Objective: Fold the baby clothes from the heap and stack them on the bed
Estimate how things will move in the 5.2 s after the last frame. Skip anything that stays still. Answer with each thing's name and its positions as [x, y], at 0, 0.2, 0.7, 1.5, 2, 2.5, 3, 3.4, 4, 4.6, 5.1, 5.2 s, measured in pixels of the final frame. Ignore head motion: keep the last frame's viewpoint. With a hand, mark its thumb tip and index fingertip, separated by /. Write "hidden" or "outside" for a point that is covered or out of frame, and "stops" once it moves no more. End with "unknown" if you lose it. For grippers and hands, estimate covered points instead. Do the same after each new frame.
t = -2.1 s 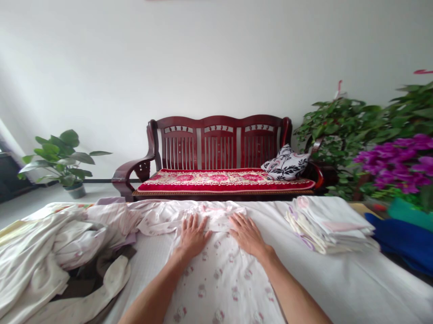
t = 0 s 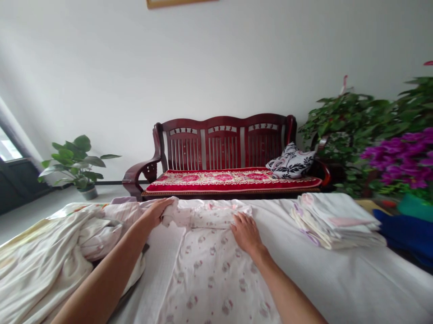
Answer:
pale pink patterned baby shirt: [213, 259] [213, 259] [217, 262] [219, 261] [217, 259] [222, 257] [223, 253] [221, 260] stops
right hand: [233, 224]/[233, 215] [234, 225]/[232, 218] [236, 221]/[233, 216] [252, 214]/[248, 212] unknown

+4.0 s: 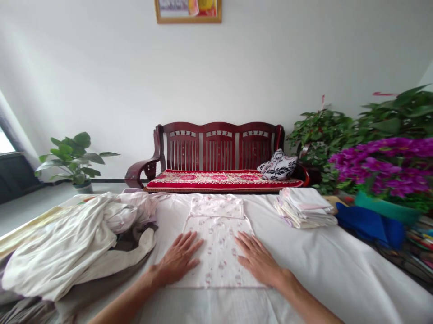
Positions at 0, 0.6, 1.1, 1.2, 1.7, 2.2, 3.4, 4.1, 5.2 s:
pale pink patterned baby shirt: [218, 241] [218, 241] [218, 241] [218, 241] [218, 241] [218, 241] [218, 224] [218, 223] [217, 209]
left hand: [198, 260]/[204, 241] [206, 231]/[206, 219] [202, 233]/[204, 221] [203, 234]/[206, 222] [196, 267]/[206, 248] [170, 255]/[183, 251] [183, 228]/[183, 221] [180, 241]/[185, 233] [188, 199]/[189, 202]
right hand: [239, 257]/[234, 239] [217, 224]/[215, 213] [217, 268]/[207, 245] [217, 270]/[207, 246] [231, 309]/[209, 278] [271, 252]/[254, 251] [255, 232]/[253, 223] [257, 243]/[248, 236] [248, 200]/[245, 201]

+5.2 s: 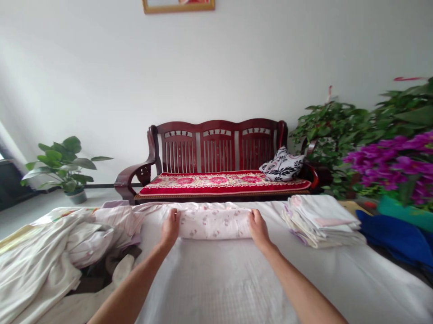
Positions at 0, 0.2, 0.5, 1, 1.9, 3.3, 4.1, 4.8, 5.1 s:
pale pink patterned baby shirt: [214, 223] [214, 219] [214, 219] [213, 219] [220, 243] [220, 243] [222, 249] stops
left hand: [179, 213]/[180, 216] [180, 206]/[182, 209] [184, 208]/[182, 210] [185, 209]/[184, 214] [211, 247]/[211, 232] [189, 230]/[190, 228] [181, 254]/[191, 258] [222, 270]/[225, 249] [216, 291]/[222, 263]
right hand: [250, 212]/[247, 213] [247, 206]/[245, 207] [244, 209]/[246, 211] [244, 208]/[245, 210] [220, 245]/[219, 231] [244, 225]/[242, 223] [266, 254]/[258, 258] [235, 244]/[233, 228] [236, 279]/[225, 259]

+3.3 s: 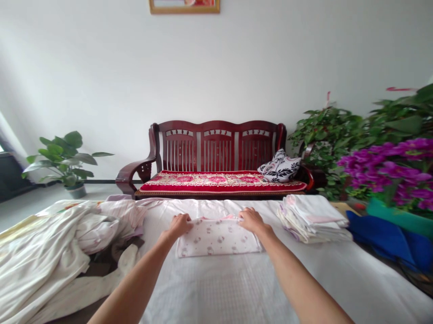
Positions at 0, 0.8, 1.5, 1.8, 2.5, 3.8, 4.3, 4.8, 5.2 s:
pale pink patterned baby shirt: [218, 237] [221, 242] [221, 240] [221, 240] [221, 240] [221, 210] [222, 240] [216, 239] [216, 239]
left hand: [189, 224]/[191, 223] [182, 245]/[191, 249] [220, 261]/[223, 242] [214, 279]/[219, 255] [219, 246]/[217, 228] [188, 216]/[190, 210] [199, 235]/[209, 232] [197, 241]/[196, 226] [184, 240]/[180, 235]
right hand: [241, 221]/[240, 220] [261, 247]/[253, 251] [232, 238]/[230, 223] [232, 268]/[223, 251] [224, 238]/[222, 226] [258, 214]/[255, 210] [244, 235]/[235, 227] [239, 237]/[239, 224] [233, 236]/[233, 223]

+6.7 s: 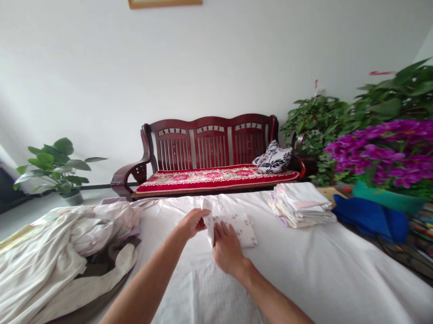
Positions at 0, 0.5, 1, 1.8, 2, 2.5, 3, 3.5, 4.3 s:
pale pink patterned baby shirt: [229, 229] [232, 230] [236, 228] [230, 228] [231, 230] [230, 230] [236, 227] [239, 229] [303, 168]
left hand: [213, 211]/[210, 213] [228, 217]/[223, 217] [239, 222]/[235, 222] [222, 233]/[223, 219] [226, 238]/[228, 222] [218, 226]/[212, 216] [234, 225]/[232, 220] [230, 225]/[229, 217] [206, 246]/[209, 242]
right hand: [213, 242]/[211, 226] [207, 263]/[212, 240] [239, 252]/[229, 253] [249, 230]/[245, 218] [253, 230]/[248, 220] [242, 236]/[242, 221] [245, 234]/[251, 215] [250, 229]/[245, 221] [318, 181]/[307, 167]

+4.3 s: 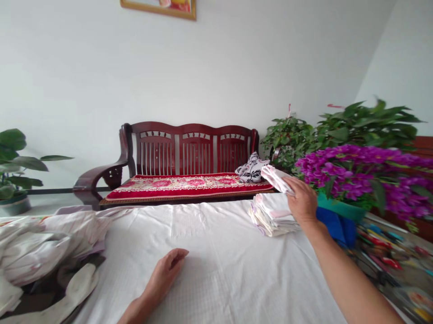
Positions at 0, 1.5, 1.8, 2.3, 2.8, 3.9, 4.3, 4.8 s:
pale pink patterned baby shirt: [278, 180] hidden [275, 201] stops
cream dotted baby garment: [8, 279] [8, 279] [8, 279] [8, 279] [8, 279] hidden [164, 266] [164, 274]
left hand: [183, 260]/[188, 255] [181, 266]/[191, 260] [175, 277]/[187, 267] [150, 276]/[162, 265] [64, 265]/[73, 249] outside [186, 279]/[196, 264] [138, 256]/[133, 252]

